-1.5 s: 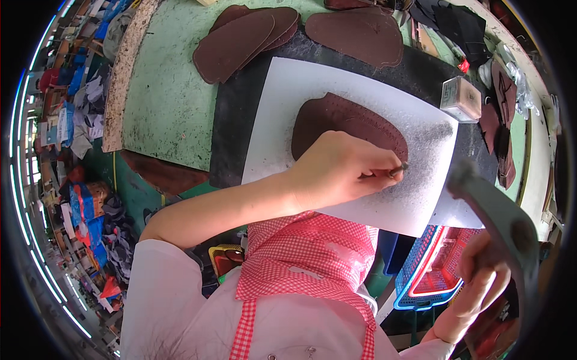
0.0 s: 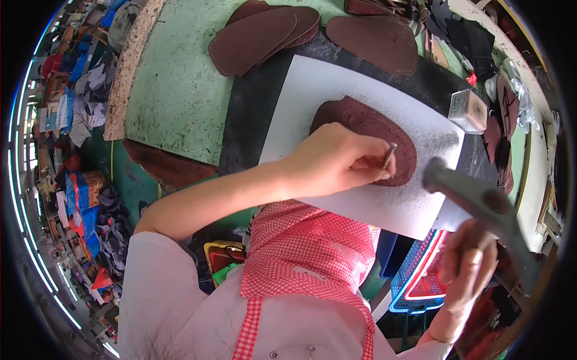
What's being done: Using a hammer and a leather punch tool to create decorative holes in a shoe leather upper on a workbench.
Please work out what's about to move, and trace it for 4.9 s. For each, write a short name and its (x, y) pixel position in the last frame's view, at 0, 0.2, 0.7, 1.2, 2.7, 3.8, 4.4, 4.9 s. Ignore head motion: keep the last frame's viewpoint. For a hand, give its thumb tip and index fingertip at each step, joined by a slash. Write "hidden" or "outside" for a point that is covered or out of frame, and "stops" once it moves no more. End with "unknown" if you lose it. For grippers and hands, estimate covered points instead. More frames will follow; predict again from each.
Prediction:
metal hammer with wooden handle: (489, 211) (526, 244) (525, 242) (508, 236) (514, 222) (466, 198) (493, 217) (413, 200)
thin metal leather punch: (389, 157) (401, 164) (391, 164) (391, 172) (362, 151) (351, 151) (353, 161) (360, 145)
left hand: (378, 181)/(381, 173) (384, 182)/(390, 173) (377, 181)/(381, 173) (375, 183)/(378, 175) (355, 176)/(359, 167) (342, 171)/(342, 161) (334, 175)/(339, 166) (327, 177)/(338, 167)
right hand: (476, 249)/(458, 237) (484, 326)/(458, 294) (478, 278)/(469, 255) (482, 290)/(467, 254) (466, 271)/(452, 256) (442, 241)/(429, 228) (466, 271)/(456, 229) (405, 253)/(411, 229)

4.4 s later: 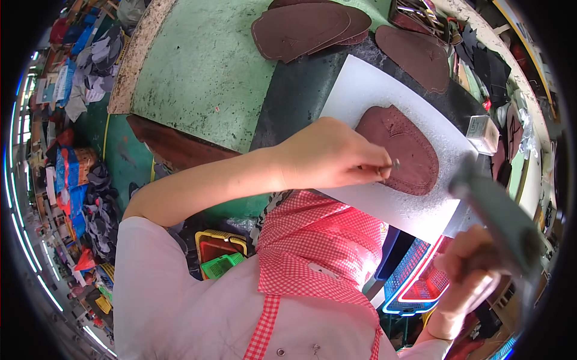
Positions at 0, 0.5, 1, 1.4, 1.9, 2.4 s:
metal hammer with wooden handle: (505, 225) (441, 206) (440, 219) (474, 216) (467, 220) (503, 229)
thin metal leather punch: (390, 166) (399, 152) (407, 138) (417, 158) (419, 165) (421, 171)
left hand: (371, 177)/(376, 168) (363, 178)/(376, 169) (404, 158)/(408, 153) (408, 177)/(411, 171) (405, 188)/(414, 182) (410, 184)/(414, 177)
right hand: (486, 265)/(473, 233) (433, 252)/(436, 231) (434, 245)/(435, 226) (464, 243)/(469, 221) (456, 256)/(464, 228) (480, 268)/(486, 239)

